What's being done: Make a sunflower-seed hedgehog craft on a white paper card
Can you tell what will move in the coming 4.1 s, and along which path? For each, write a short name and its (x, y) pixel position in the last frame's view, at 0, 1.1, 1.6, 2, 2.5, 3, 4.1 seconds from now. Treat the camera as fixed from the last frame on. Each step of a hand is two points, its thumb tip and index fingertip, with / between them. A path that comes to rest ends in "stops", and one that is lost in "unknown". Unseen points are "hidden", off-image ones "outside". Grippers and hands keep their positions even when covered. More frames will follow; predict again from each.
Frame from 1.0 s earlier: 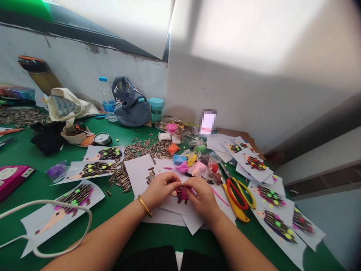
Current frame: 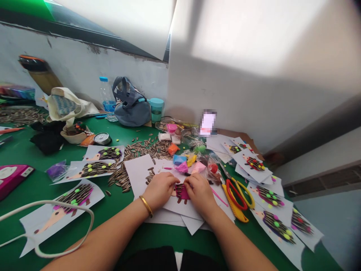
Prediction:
striped sunflower seed: hidden hidden hidden (152, 165) (183, 182) (187, 183) (183, 186)
left hand: (174, 183)/(180, 184) (173, 184)/(181, 184) (159, 171)/(161, 168) (151, 167)/(151, 168) (178, 181)/(180, 182) (177, 180)/(179, 180) (175, 181)/(178, 182)

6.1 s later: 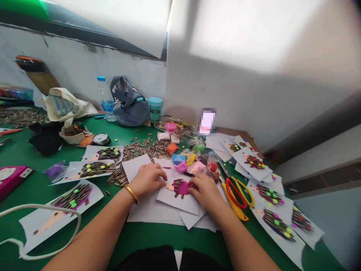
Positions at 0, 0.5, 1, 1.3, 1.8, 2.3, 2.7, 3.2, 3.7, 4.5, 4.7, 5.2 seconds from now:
striped sunflower seed: hidden hidden (157, 182) (170, 176) (183, 183) (182, 186) (181, 186) hidden hidden hidden hidden hidden
striped sunflower seed: hidden hidden hidden hidden hidden hidden hidden hidden (151, 168) (181, 185) (181, 185) (185, 183)
left hand: (163, 182)/(166, 181) (163, 180)/(165, 181) (157, 179)/(156, 180) (168, 176)/(170, 177) (175, 181)/(180, 181) (167, 178)/(172, 177) (167, 178)/(173, 177) (165, 174)/(171, 173) (153, 170)/(152, 169) (179, 186)/(182, 178) (179, 183)/(181, 176) (170, 177)/(173, 175)
right hand: (189, 189)/(189, 186) (189, 187)/(188, 185) (191, 183)/(189, 185) (189, 184)/(186, 181) (187, 184)/(186, 187) (185, 185)/(183, 186) (183, 184)/(184, 187) (183, 185)/(184, 187) (188, 183)/(187, 184) (184, 187)/(181, 187) (186, 187)/(182, 187) (187, 184)/(186, 185)

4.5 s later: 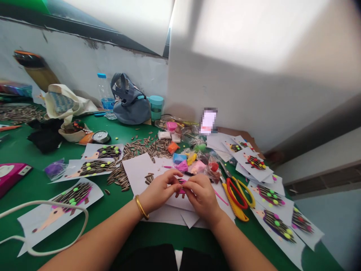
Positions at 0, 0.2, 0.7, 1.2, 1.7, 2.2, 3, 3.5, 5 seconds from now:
striped sunflower seed: hidden hidden hidden hidden hidden (154, 173) (181, 183) (184, 186) hidden
left hand: (180, 186)/(183, 178) (180, 183)/(182, 176) (171, 176)/(174, 175) (171, 176)/(174, 176) (168, 172)/(172, 171) (153, 171)/(151, 171) (179, 186)/(183, 180) (170, 174)/(174, 170) (155, 179)/(153, 179)

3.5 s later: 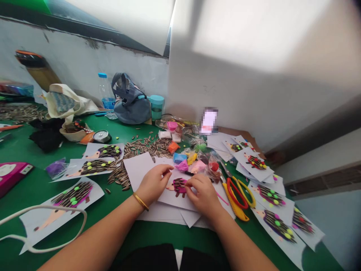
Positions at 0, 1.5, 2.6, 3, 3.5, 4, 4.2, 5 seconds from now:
striped sunflower seed: hidden (155, 178) (187, 185) (183, 189) (182, 189) hidden hidden hidden
left hand: (170, 173)/(174, 169) (155, 179)/(153, 178) (175, 181)/(178, 182) (169, 176)/(172, 178) (170, 176)/(172, 178) (167, 172)/(170, 173) (159, 166)/(159, 167) (181, 187)/(180, 187)

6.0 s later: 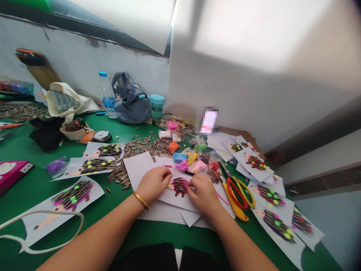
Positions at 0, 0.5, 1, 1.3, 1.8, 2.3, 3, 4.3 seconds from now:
striped sunflower seed: hidden hidden hidden (152, 178) (180, 178) (186, 179) (185, 179) hidden
left hand: (171, 175)/(171, 179) (170, 175)/(172, 179) (156, 169)/(152, 171) (153, 172)/(151, 175) (178, 179)/(178, 178) (176, 175)/(178, 178) (172, 176)/(177, 173) (154, 163)/(158, 156)
right hand: (189, 186)/(188, 188) (188, 185)/(187, 188) (193, 184)/(191, 186) (193, 182)/(190, 185) (186, 184)/(183, 180) (190, 181)/(188, 181) (188, 178)/(187, 180) (190, 177)/(186, 177)

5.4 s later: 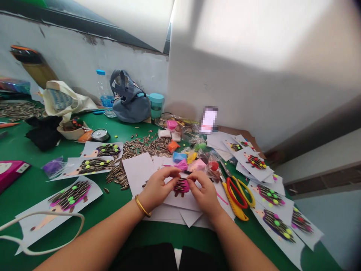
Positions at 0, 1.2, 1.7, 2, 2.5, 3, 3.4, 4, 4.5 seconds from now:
striped sunflower seed: hidden hidden hidden hidden hidden hidden (150, 183) (183, 184) (192, 180)
left hand: (177, 178)/(180, 171) (171, 177)/(175, 175) (171, 177)/(175, 175) (172, 177)/(176, 175) (159, 165)/(164, 163) (155, 161)/(159, 157) (149, 180)/(148, 179) (178, 183)/(182, 186) (172, 175)/(175, 175)
right hand: (190, 180)/(188, 182) (188, 181)/(185, 182) (190, 180)/(186, 177) (192, 181)/(185, 177) (194, 181)/(186, 177) (193, 182)/(185, 178) (194, 182)/(186, 178) (186, 185)/(182, 183) (196, 180)/(195, 184)

